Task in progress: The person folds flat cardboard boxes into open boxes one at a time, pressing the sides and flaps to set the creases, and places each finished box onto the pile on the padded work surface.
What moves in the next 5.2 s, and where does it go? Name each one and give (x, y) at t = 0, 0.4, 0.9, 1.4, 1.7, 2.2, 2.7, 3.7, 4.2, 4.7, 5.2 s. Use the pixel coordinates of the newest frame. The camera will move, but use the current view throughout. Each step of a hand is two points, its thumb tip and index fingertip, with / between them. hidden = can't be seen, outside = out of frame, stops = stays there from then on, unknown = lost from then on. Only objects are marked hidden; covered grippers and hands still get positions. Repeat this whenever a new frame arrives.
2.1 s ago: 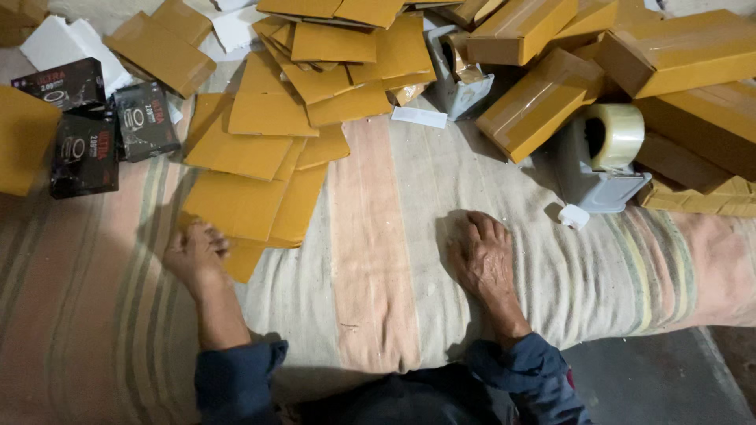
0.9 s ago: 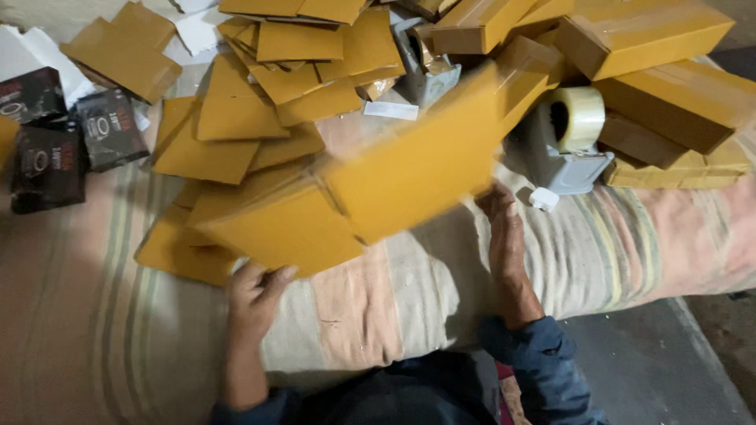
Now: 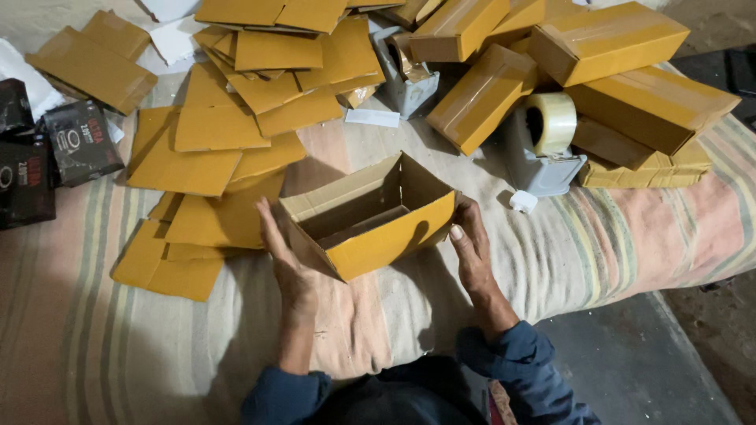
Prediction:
yellow-brown cardboard box: (369, 220) (385, 229) (385, 225) (378, 227) (377, 233) (384, 234) (378, 235) (376, 236) (377, 234) (386, 232) (386, 234)
left hand: (301, 242)/(261, 199) (345, 249)/(315, 185) (361, 273)/(341, 214) (351, 246)/(358, 220) (351, 235)/(313, 193) (307, 248)/(316, 213) (343, 258)/(335, 221) (354, 216)/(339, 185) (397, 212)/(387, 183) (357, 215)/(349, 201) (352, 210)/(355, 186)
right hand: (452, 227)/(446, 198) (444, 246)/(445, 199) (417, 248)/(408, 169) (412, 218)/(406, 212) (411, 210)/(437, 166) (319, 251)/(321, 204) (401, 215)/(421, 182) (418, 217)/(429, 180) (415, 214)/(431, 181) (357, 213)/(368, 201) (367, 261)/(357, 208)

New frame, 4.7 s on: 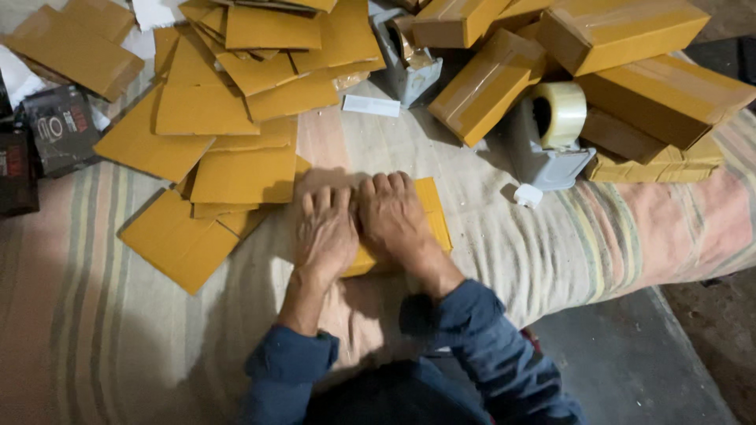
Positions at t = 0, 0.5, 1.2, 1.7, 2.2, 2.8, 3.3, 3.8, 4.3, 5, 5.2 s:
yellow-brown cardboard box: (385, 226) (386, 228) (383, 223) (387, 243) (367, 223) (368, 213) (361, 213) (364, 220) (368, 225) stops
left hand: (355, 207)/(348, 193) (350, 202)/(354, 178) (331, 213)/(323, 203) (349, 257)/(306, 189) (349, 300)/(318, 243) (357, 255)/(323, 223) (345, 236)/(335, 207) (345, 225)/(301, 189) (338, 214)/(329, 214) (356, 198)/(350, 193) (338, 195)/(330, 203)
right hand: (356, 205)/(367, 193) (366, 255)/(356, 200) (424, 200)/(439, 187) (423, 222)/(427, 174) (403, 262)/(415, 212) (371, 224)/(356, 165) (409, 179)/(412, 175) (383, 202)/(411, 161) (358, 209)/(366, 188) (364, 199)/(373, 192) (382, 190)/(390, 191)

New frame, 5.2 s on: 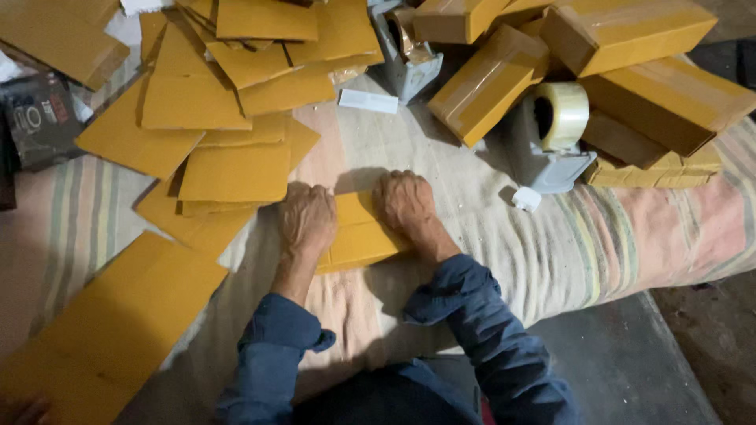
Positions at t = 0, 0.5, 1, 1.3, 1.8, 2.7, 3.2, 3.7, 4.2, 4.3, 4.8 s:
left hand: (333, 192)/(324, 199) (341, 186)/(336, 201) (348, 191)/(343, 189) (348, 188)/(340, 195) (349, 184)/(342, 191) (349, 188)/(343, 190) (348, 186)/(339, 188) (343, 184)/(336, 188) (367, 269)/(354, 208) stops
right hand: (377, 187)/(386, 188) (377, 189)/(384, 191) (356, 194)/(361, 193) (373, 184)/(382, 191) (375, 183)/(388, 189) (378, 182)/(387, 188) (378, 179)/(391, 182) (380, 182)/(392, 183) (362, 251)/(372, 187) (374, 275)/(370, 198) (379, 259)/(379, 198)

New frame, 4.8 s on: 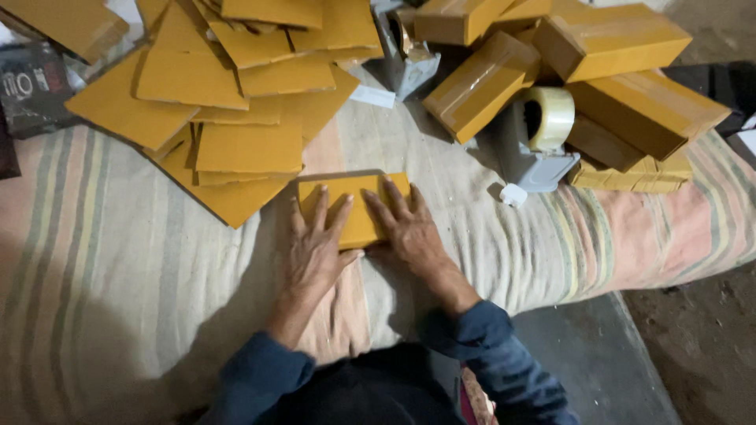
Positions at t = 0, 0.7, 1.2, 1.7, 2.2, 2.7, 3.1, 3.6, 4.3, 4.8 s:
left hand: (352, 256)/(341, 195) (343, 207)/(336, 176) (347, 194)/(334, 169) (340, 189)/(326, 181) (329, 190)/(313, 176) (325, 192)/(309, 177) (330, 206)/(288, 198) (332, 228)/(314, 200) (314, 260)/(313, 217) (333, 240)/(316, 207)
right hand: (368, 250)/(371, 189) (354, 205)/(360, 175) (358, 194)/(365, 168) (363, 185)/(376, 156) (360, 193)/(373, 164) (381, 188)/(396, 156) (386, 197)/(408, 184) (388, 217)/(405, 179) (402, 225)/(399, 209) (381, 203)/(409, 170)

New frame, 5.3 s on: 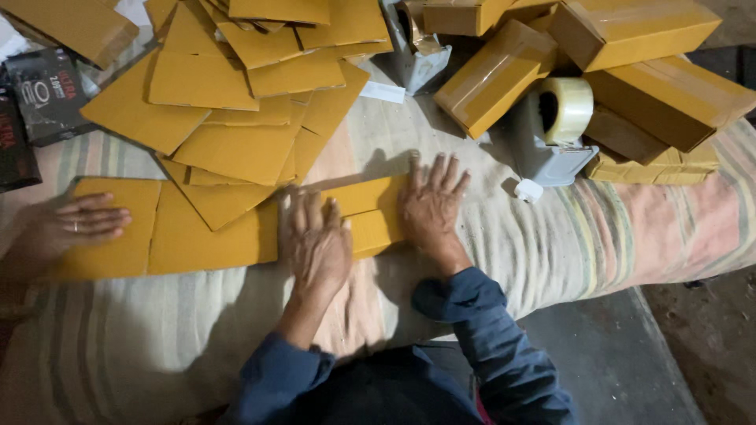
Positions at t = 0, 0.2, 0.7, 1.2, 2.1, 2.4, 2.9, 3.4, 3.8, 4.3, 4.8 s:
yellow-brown cardboard box: (364, 218) (373, 214) (371, 216) (365, 220) (378, 224) (374, 224) (373, 226) (371, 227) (374, 234) (382, 222) (107, 374)
left hand: (345, 223)/(331, 198) (358, 206)/(349, 177) (351, 198)/(339, 189) (344, 203)/(328, 182) (355, 218)/(317, 184) (352, 214)/(318, 183) (342, 211)/(315, 183) (340, 220)/(311, 194) (344, 233)/(315, 200) (292, 224)/(315, 207) (315, 229)/(303, 209)
right hand: (402, 190)/(418, 155) (369, 196)/(381, 163) (372, 195)/(380, 166) (377, 192)/(388, 161) (412, 207)/(429, 177) (400, 210)/(433, 178) (402, 207)/(431, 176) (406, 211)/(432, 181) (412, 219)/(432, 190) (431, 215)/(443, 188) (212, 368)/(199, 315)

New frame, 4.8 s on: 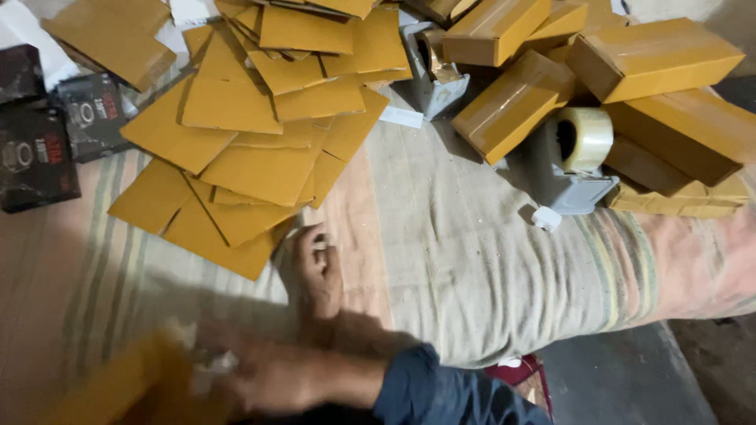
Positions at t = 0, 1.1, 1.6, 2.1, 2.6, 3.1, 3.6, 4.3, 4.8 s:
yellow-brown cardboard box: (195, 224) (192, 223) (309, 289) (362, 279) (351, 365) (369, 362) (383, 220) (392, 221) (385, 220)
left hand: (330, 248)/(320, 227) (209, 233)/(208, 249) (355, 376)/(351, 393) (297, 267)/(319, 237) (292, 284)/(318, 261) (331, 288)/(347, 268) (244, 246)/(266, 207) (365, 249)/(338, 241) (364, 237)/(351, 206)
right hand: (224, 383)/(214, 329) (357, 258)/(349, 256) (391, 262)/(386, 252) (424, 255)/(413, 233) (408, 310)/(376, 276) (394, 321)/(386, 281) (447, 224)/(452, 205) (412, 230)/(410, 168) (433, 210)/(440, 189)

